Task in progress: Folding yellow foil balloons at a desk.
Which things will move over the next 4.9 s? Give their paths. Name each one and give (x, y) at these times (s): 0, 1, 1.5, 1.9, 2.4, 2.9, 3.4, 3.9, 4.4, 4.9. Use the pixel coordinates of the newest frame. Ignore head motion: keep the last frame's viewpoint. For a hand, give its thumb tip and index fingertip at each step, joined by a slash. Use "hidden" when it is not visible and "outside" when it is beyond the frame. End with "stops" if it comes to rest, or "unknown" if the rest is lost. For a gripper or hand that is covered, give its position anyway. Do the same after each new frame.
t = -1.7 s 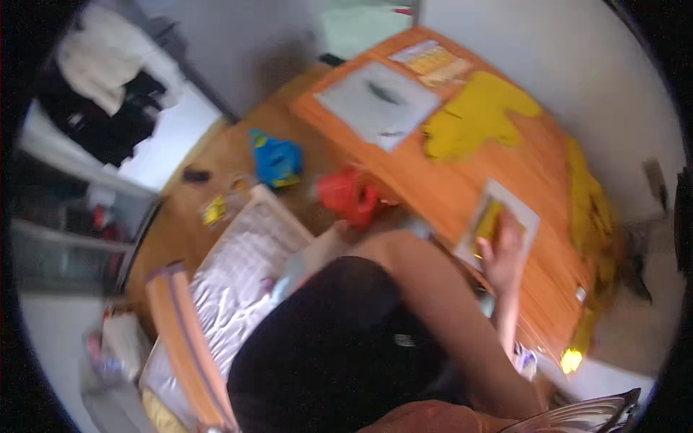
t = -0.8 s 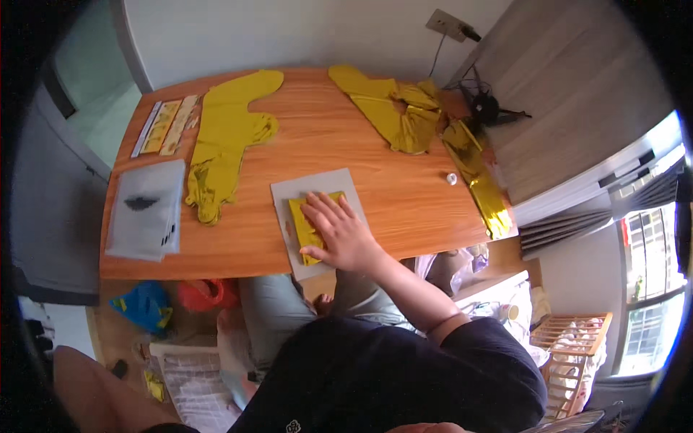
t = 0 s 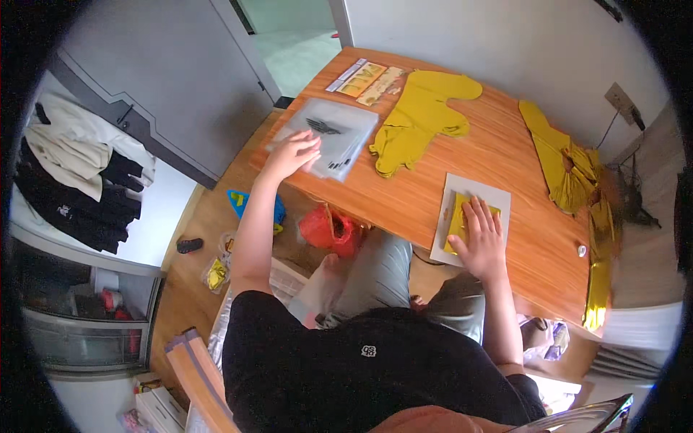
folded yellow foil balloons on grey card: hidden (496, 239) (502, 239) (508, 232) (501, 237) (501, 242) (495, 237) (483, 231) (468, 226) (469, 230)
clear plastic bag with warning text: (323, 136) (407, 197) (422, 218) (433, 208) (440, 207) (441, 209) (440, 207) (438, 208) (438, 212) (442, 214)
left hand: (315, 153)/(318, 140) (430, 211)/(424, 189) (448, 252)/(464, 215) (468, 227)/(476, 200) (480, 216)/(481, 190) (478, 219)/(484, 192) (478, 214)/(482, 192) (460, 232)/(467, 192) (461, 244)/(469, 198) (461, 251)/(473, 197)

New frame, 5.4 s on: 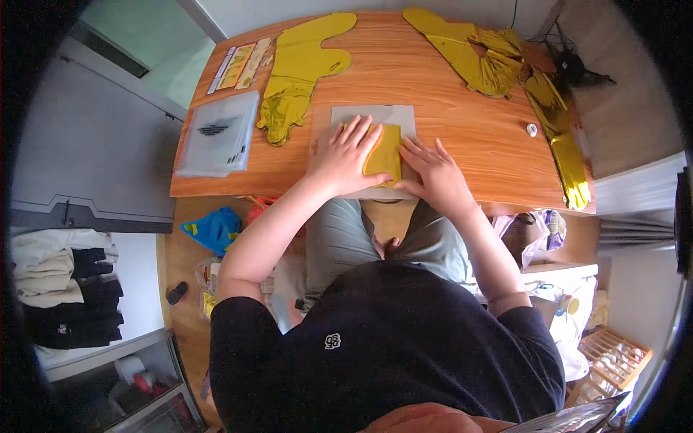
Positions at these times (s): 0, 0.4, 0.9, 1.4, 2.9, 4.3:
folded yellow foil balloons on grey card: (376, 153) (361, 152) (352, 151) (356, 149) (380, 159) (392, 157)
clear plastic bag with warning text: (355, 152) (353, 151) (350, 151) (356, 149) (380, 159) (392, 157)
right hand: (397, 190)/(403, 145) (398, 176)/(390, 150) (395, 178)/(386, 153) (386, 186)/(378, 163) (573, 149)/(573, 152) (467, 211)/(470, 208)

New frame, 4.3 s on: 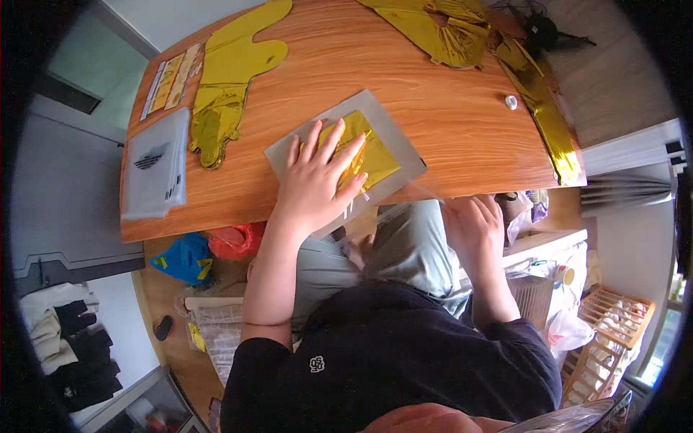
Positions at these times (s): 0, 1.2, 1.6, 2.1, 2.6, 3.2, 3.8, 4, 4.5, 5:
folded yellow foil balloons on grey card: (349, 158) (347, 162) (345, 165) (347, 166) (347, 171) (346, 178) (353, 177) (352, 176) (352, 174) (356, 184)
clear plastic bag with warning text: (349, 158) (345, 162) (343, 166) (345, 167) (347, 171) (346, 178) (353, 177) (352, 176) (352, 174) (356, 184)
thin clear plastic straw: (424, 192) (395, 172) hidden hidden hidden hidden hidden hidden hidden hidden
clear adhesive backing strip: hidden hidden hidden (327, 238) (416, 209) hidden hidden hidden hidden hidden
left hand: (358, 175)/(360, 138) (369, 200)/(358, 134) (266, 242)/(272, 234) (318, 231)/(329, 261) (309, 236)/(323, 265) (313, 249)/(296, 219) (321, 252)/(319, 227) (317, 252)/(314, 226) (309, 232)/(311, 218) (300, 232)/(292, 210)
right hand: (449, 210)/(453, 207) (411, 186)/(409, 175) (408, 198)/(406, 186) (338, 255)/(327, 245) (450, 203)/(455, 198) (412, 228)/(416, 207) (419, 223)/(424, 212) (419, 223)/(426, 213) (422, 211)/(430, 214) (425, 222)/(437, 204)

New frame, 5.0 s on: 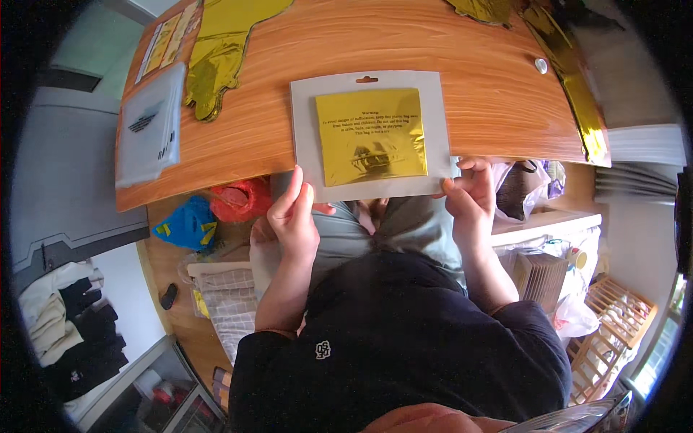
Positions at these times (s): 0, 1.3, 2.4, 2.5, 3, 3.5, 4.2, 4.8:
folded yellow foil balloons on grey card: (371, 135) (354, 175) hidden hidden hidden hidden hidden hidden
clear plastic bag with warning text: (371, 135) (354, 172) hidden hidden hidden hidden hidden hidden
left hand: (307, 188)/(298, 164) (291, 210)/(298, 171) (331, 199)/(347, 213) (329, 198)/(346, 212) (330, 204)/(346, 216) (331, 205)/(347, 216) (354, 210)/(364, 214) (338, 249)/(347, 235)
right hand: (448, 182)/(461, 164) (455, 242)/(482, 220) (537, 288)/(542, 286) (539, 284)/(552, 274) (541, 280)/(554, 276) (542, 270)/(554, 263) (544, 264)/(561, 259) (337, 282)/(317, 247)

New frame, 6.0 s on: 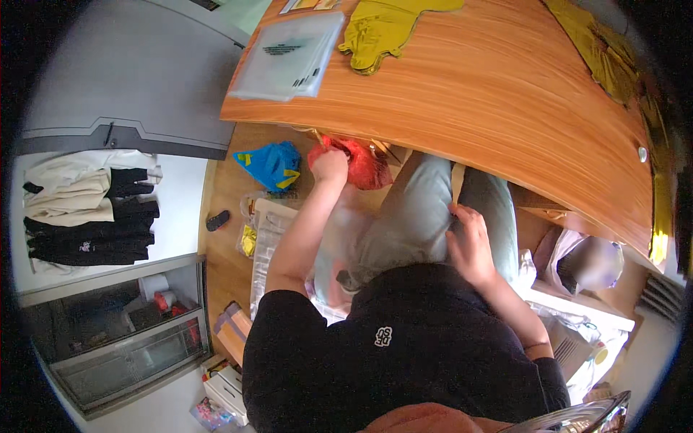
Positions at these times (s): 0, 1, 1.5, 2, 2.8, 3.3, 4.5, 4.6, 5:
yellow foil letter A balloon: (596, 49) (596, 49) (596, 49) (596, 49) (600, 39) (608, 40) hidden hidden hidden
left hand: (347, 158)/(338, 161) (337, 153)/(333, 156) (347, 165)/(348, 158) (558, 106)/(557, 109) (591, 77)/(583, 48) (591, 80)/(583, 59) (587, 81)/(579, 55) (590, 81)/(581, 55) (638, 175)/(652, 99)
right hand: (451, 236)/(455, 207) (457, 238)/(453, 226) (478, 252)/(475, 242) (610, 92)/(609, 83) (606, 59)/(607, 64) unknown

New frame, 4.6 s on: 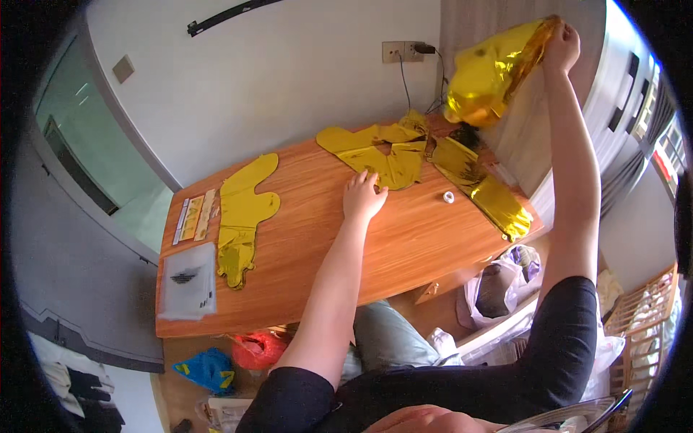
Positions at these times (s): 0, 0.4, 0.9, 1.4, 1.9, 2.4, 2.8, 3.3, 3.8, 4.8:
yellow foil letter A balloon: (496, 71) (478, 221) (373, 351) (304, 289) (293, 265) (282, 272) stops
yellow foil letter F balloon: (241, 216) (241, 216) (241, 216) (241, 216) (241, 216) (241, 216) (243, 215) (250, 205) (333, 93) (336, 245)
left hand: (386, 187)/(374, 171) (429, 230)/(404, 174) (346, 316)/(335, 309) (280, 281)/(263, 256) (252, 283)/(229, 273) (250, 280)/(224, 271) (249, 279)/(225, 271) (248, 280)/(234, 275) (249, 280)/(235, 275) (267, 289)/(241, 270)
right hand: (557, 22)/(558, 24) (462, 241)/(435, 228) (475, 262)/(482, 256) (323, 199)/(329, 176) (317, 209)/(315, 184) (313, 210)/(308, 187) (242, 269)/(242, 260) (248, 210)/(248, 212) (340, 80)/(346, 72) (358, 318)/(350, 286)

